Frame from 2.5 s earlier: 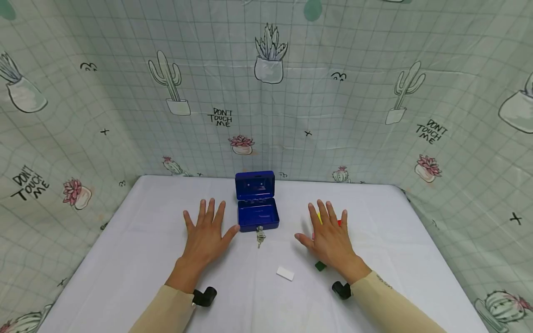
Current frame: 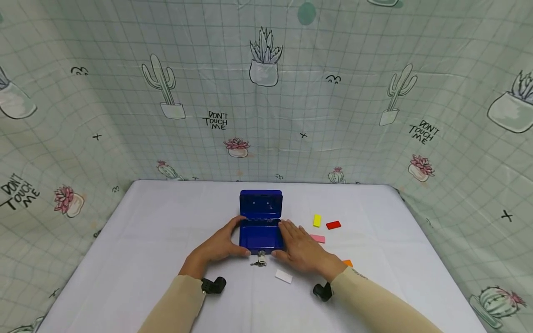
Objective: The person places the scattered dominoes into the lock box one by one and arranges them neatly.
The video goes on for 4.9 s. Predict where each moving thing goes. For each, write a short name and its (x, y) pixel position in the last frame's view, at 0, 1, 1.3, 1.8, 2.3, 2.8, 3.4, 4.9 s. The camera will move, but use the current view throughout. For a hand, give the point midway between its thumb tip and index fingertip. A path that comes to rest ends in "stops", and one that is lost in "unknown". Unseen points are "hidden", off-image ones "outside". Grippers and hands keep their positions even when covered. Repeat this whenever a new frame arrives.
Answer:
white domino: (284, 276) (282, 276) (281, 281) (281, 280) (281, 270) (273, 241) (254, 228) (244, 233)
right hand: (277, 236) (284, 273) (283, 281) (281, 279) (281, 268) (273, 239) (255, 227) (248, 233)

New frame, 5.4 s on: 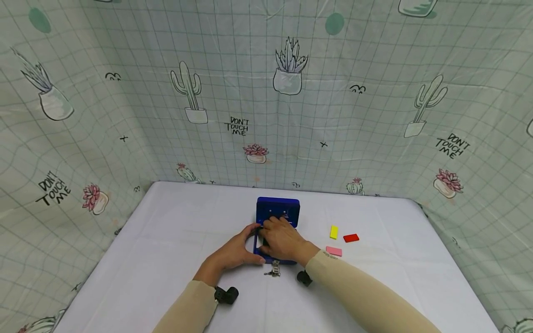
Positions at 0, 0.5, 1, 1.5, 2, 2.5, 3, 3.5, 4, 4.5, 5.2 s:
green domino: (338, 278) (338, 278) (338, 278) (338, 278) (338, 278) (337, 277) (335, 277) (335, 275) (330, 264) (328, 258) (320, 248)
right hand: (263, 241) (264, 238) (278, 239) (308, 245) (333, 271) (338, 278) (338, 276) (338, 273) (334, 262) (333, 258) (324, 247)

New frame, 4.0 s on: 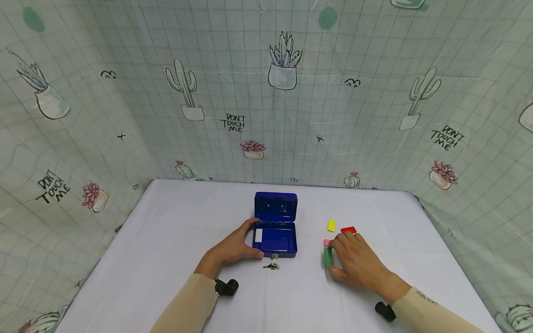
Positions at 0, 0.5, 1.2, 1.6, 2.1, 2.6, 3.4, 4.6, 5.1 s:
green domino: (327, 257) (325, 251) (317, 242) (309, 238) (298, 233) (287, 230) (271, 232) (267, 236) (265, 237)
right hand: (331, 255) (330, 251) (322, 241) (312, 237) (301, 232) (291, 229) (275, 231) (271, 236) (270, 237)

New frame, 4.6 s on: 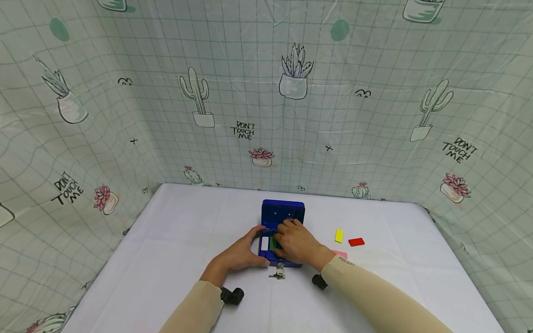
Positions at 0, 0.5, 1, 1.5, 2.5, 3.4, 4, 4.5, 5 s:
right hand: (278, 244) (277, 244) (277, 243) (281, 238) (350, 259) (365, 283) (369, 282) (367, 282) (362, 274)

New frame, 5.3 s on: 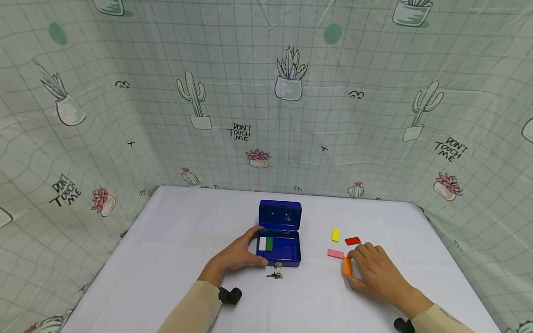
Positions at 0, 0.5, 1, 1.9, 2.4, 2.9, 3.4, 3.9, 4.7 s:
orange domino: (347, 266) (322, 249) (304, 241) (296, 239) (290, 238) (284, 238) (279, 242) (277, 243) (275, 244)
right hand: (348, 264) (326, 247) (307, 240) (299, 238) (293, 239) (286, 238) (283, 241) (281, 242) (279, 244)

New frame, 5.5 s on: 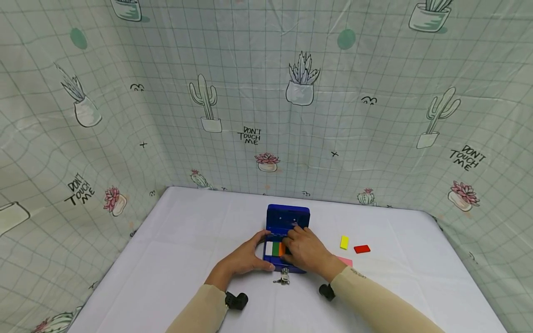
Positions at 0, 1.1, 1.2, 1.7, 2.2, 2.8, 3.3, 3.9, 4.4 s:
right hand: (286, 249) (289, 244) (291, 243) (299, 244) (308, 245) (332, 243) (340, 257) (347, 269) (352, 268)

